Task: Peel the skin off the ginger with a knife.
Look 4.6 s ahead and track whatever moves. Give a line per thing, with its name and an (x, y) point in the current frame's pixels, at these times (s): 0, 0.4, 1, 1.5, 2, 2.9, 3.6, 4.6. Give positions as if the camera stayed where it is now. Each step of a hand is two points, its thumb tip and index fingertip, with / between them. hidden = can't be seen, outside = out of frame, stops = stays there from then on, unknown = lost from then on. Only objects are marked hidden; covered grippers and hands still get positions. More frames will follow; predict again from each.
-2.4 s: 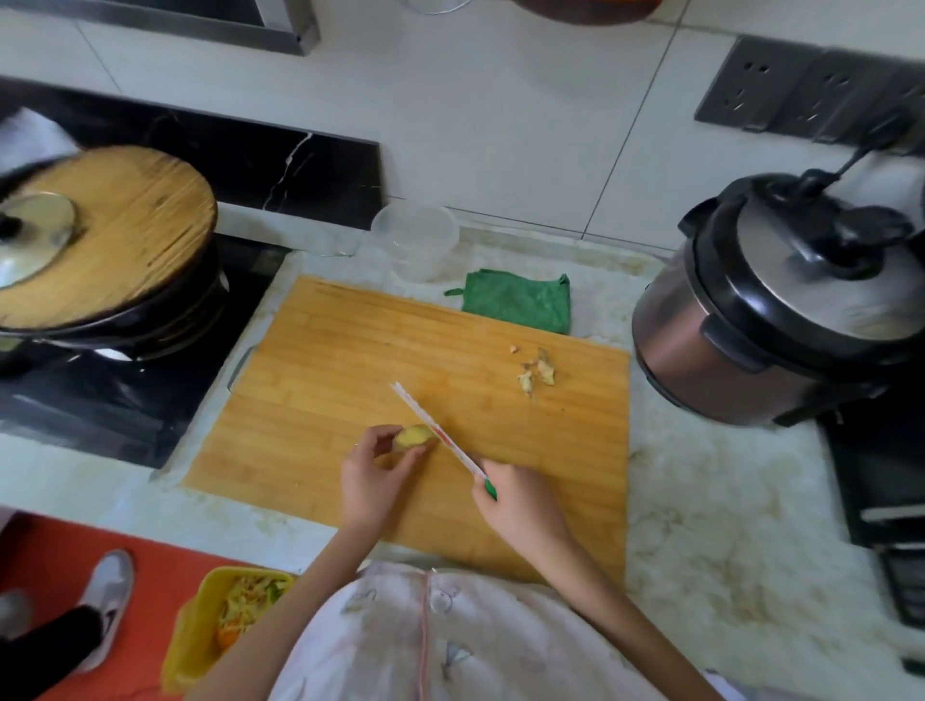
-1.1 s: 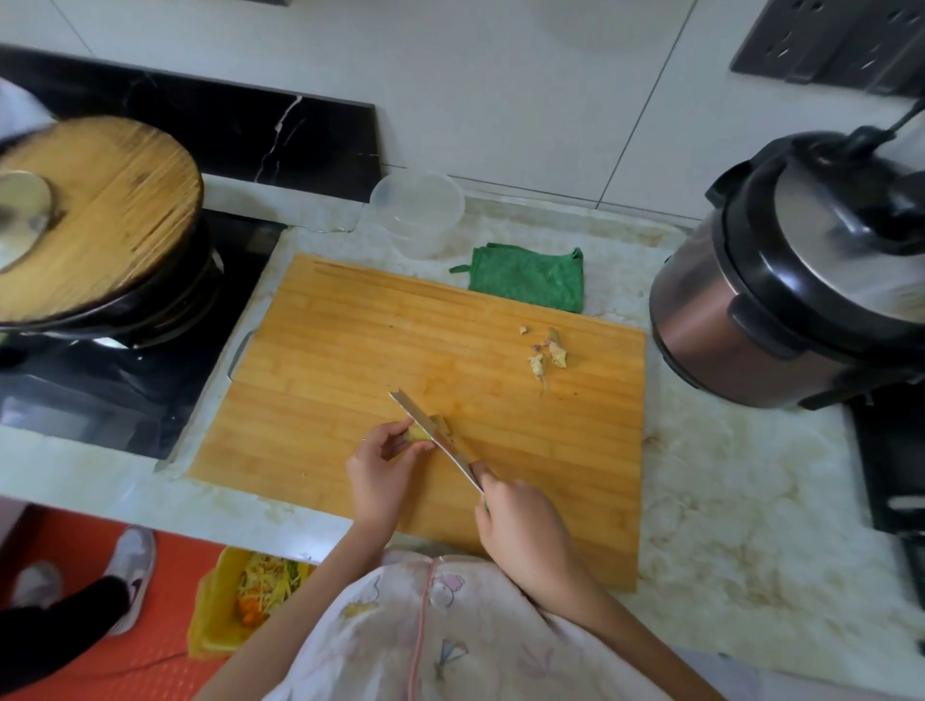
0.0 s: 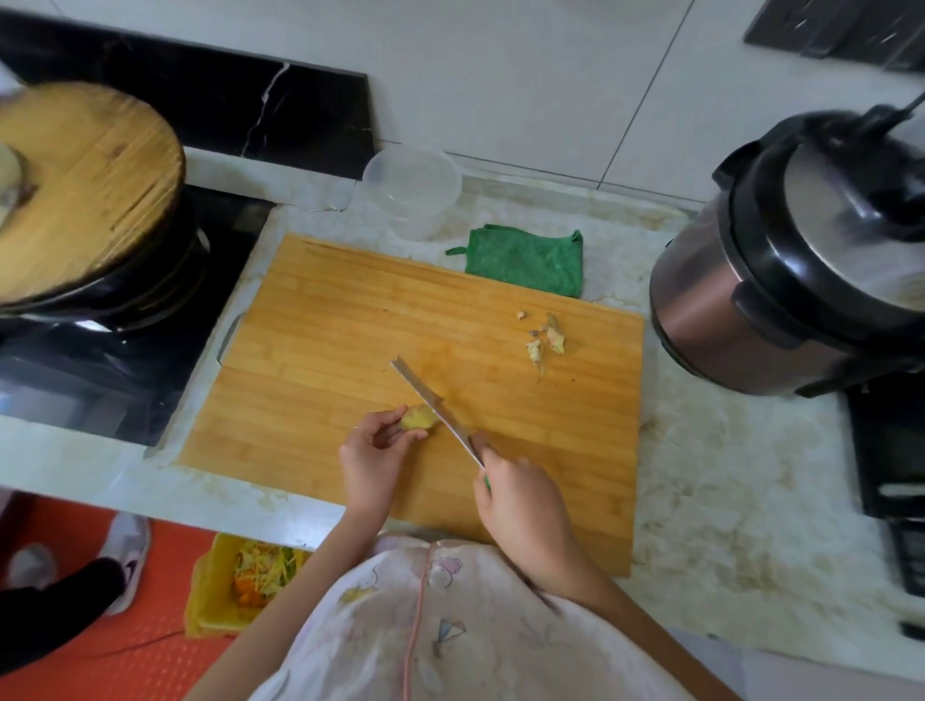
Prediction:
floral knife with green handle: (447, 421) (438, 427) (475, 421) (545, 388) (531, 388) (545, 417) (506, 424) (472, 432)
chunk of ginger: (419, 418) (418, 417) (389, 400) (380, 404) (400, 409) (429, 433) (430, 433) (449, 438)
left hand: (419, 432)/(404, 413) (416, 432)/(402, 414) (388, 415)/(367, 400) (384, 413)/(360, 401) (398, 422)/(378, 407) (416, 410)/(410, 396) (424, 462)/(423, 402) (456, 457)/(433, 419)
right hand: (483, 457)/(469, 416) (480, 467)/(465, 425) (491, 457)/(492, 476) (559, 417)/(559, 424) (543, 393)/(544, 433) (571, 425)/(594, 449) (527, 468)/(534, 464) (496, 473)/(494, 449)

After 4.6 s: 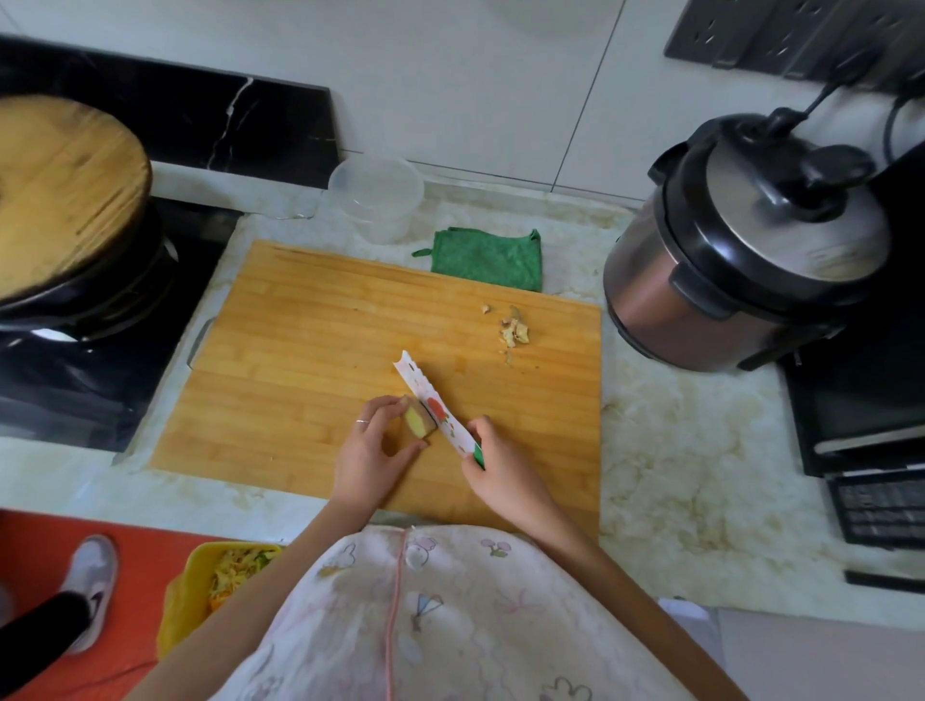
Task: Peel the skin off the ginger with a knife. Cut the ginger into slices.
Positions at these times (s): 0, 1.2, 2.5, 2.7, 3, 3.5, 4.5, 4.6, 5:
floral knife with green handle: (442, 416) (420, 422) (558, 349) (575, 355) (587, 363) (586, 373) (595, 392) (591, 392) (588, 385)
left hand: (428, 441)/(404, 408) (421, 426)/(405, 421) (528, 400)/(543, 368) (536, 393)/(553, 358) (539, 368)/(550, 329) (512, 331)/(514, 328) (520, 327)/(515, 323) (529, 331)/(506, 326) (533, 354)/(563, 340)
right hand: (466, 454)/(463, 431) (462, 466)/(438, 417) (596, 407)/(572, 358) (619, 412)/(583, 365) (644, 419)/(602, 372) (650, 422)/(606, 377) (635, 448)/(615, 402) (632, 448)/(613, 402) (621, 438)/(605, 394)

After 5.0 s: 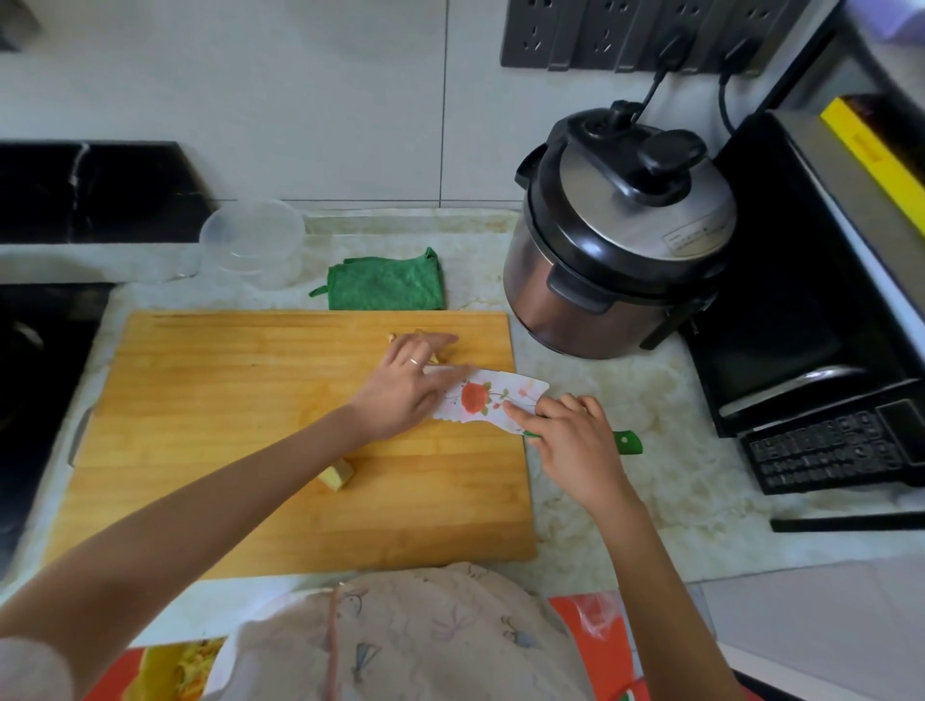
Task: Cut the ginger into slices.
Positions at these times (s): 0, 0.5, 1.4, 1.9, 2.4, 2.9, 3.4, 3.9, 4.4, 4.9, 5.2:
floral knife with green handle: (494, 399) (497, 409) (478, 407) (412, 431) (384, 443) (369, 451) (395, 436) (394, 443) (400, 446) (383, 449) (381, 454)
chunk of ginger: (335, 473) (335, 473) (335, 473) (310, 491) (298, 475) (291, 477) (338, 465) (337, 463) (336, 463) (335, 467) (333, 469)
left hand: (434, 379)/(462, 359) (427, 356)/(426, 359) (399, 357)/(371, 381) (293, 485)/(332, 457) (319, 484)/(305, 453) (324, 473)/(308, 448) (354, 479)/(343, 426) (358, 485)/(334, 437) (361, 478)/(333, 438) (358, 482)/(333, 442) (348, 474)/(343, 449)
right hand: (536, 445)/(511, 405) (542, 459)/(518, 418) (509, 455)/(497, 415) (436, 466)/(423, 440) (406, 477)/(406, 473) (398, 493)/(390, 477) (415, 479)/(411, 464) (419, 482)/(421, 482) (420, 483)/(425, 479) (413, 490)/(427, 495) (404, 491)/(419, 495)

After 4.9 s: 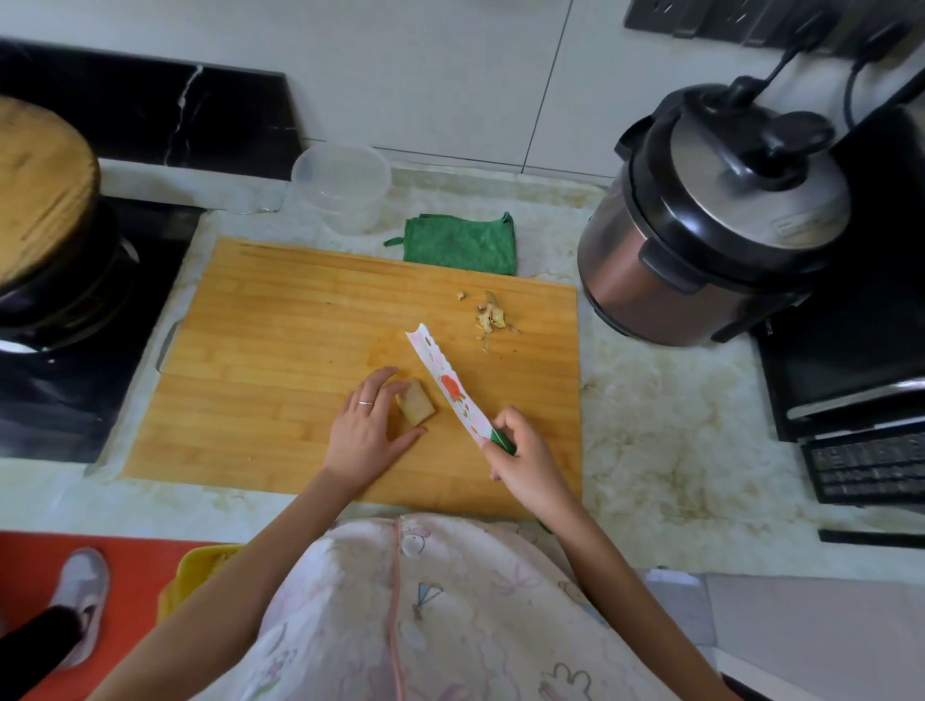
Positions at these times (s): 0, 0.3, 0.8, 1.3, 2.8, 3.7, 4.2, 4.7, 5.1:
floral knife with green handle: (458, 395) (456, 399) (439, 410) (427, 402) (422, 403) (421, 404) (423, 404) (424, 401) (422, 394)
left hand: (423, 425)/(404, 384) (418, 415)/(413, 392) (420, 418)/(413, 393) (424, 408)/(409, 394) (420, 401)/(402, 401) (419, 400)/(401, 402) (419, 399)/(403, 400) (422, 409)/(409, 389) (422, 410)/(409, 391)
right hand: (482, 438)/(498, 443) (473, 438)/(489, 443) (460, 438)/(457, 416) (460, 434)/(445, 398) (459, 436)/(443, 394) (461, 440)/(445, 394) (456, 439)/(442, 398) (454, 434)/(441, 397) (449, 427)/(435, 399)

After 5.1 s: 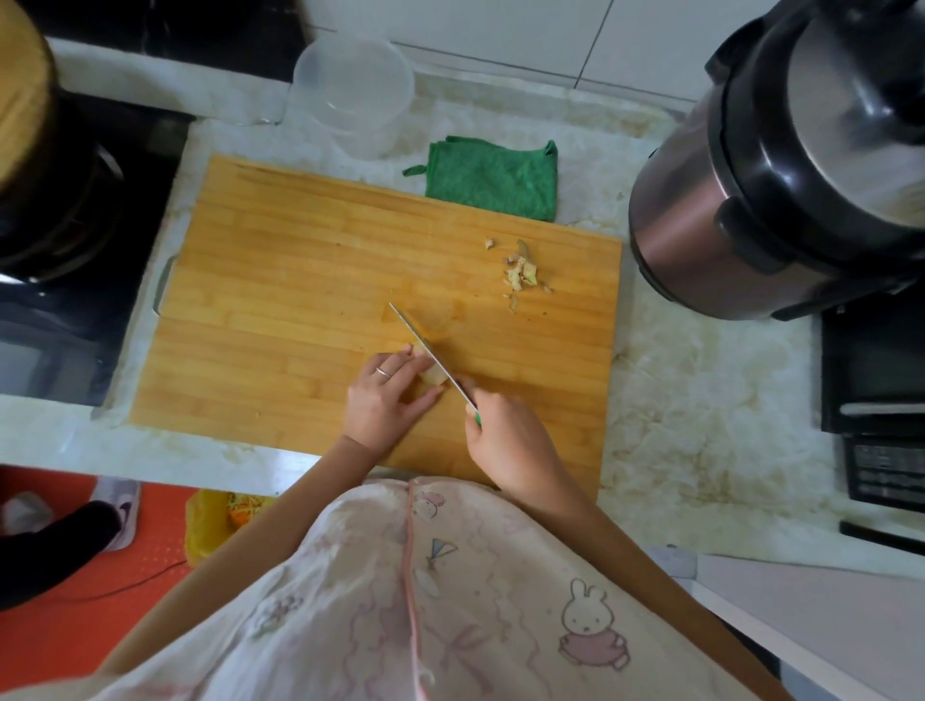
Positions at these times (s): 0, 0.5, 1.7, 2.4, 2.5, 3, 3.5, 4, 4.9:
floral knife with green handle: (441, 366) (454, 369) (448, 354) (462, 358) (459, 353) (440, 379) (434, 375) stops
right hand: (468, 405)/(454, 370) (483, 408)/(484, 423) (473, 392)/(472, 404) (485, 395)/(476, 380) (485, 391)/(481, 401) (472, 420)/(457, 373) stops

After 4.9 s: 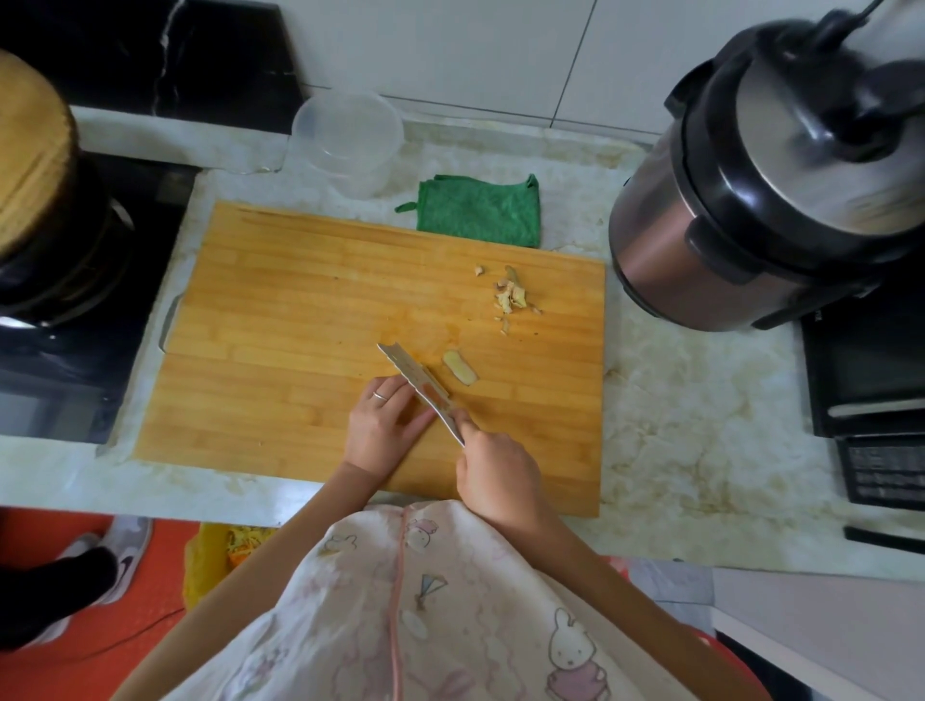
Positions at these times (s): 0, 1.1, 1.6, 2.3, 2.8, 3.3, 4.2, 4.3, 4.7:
floral knife with green handle: (428, 393) (426, 384) (433, 386) (444, 391) (435, 375) (444, 396) (438, 381) (447, 392) (445, 385)
right hand: (467, 440)/(453, 390) (464, 427)/(451, 384) (465, 426)/(450, 388) (470, 432)/(456, 393) (467, 419)/(458, 412) (471, 432)/(458, 389) (463, 422)/(454, 389) (474, 436)/(463, 422) (470, 427)/(466, 428)

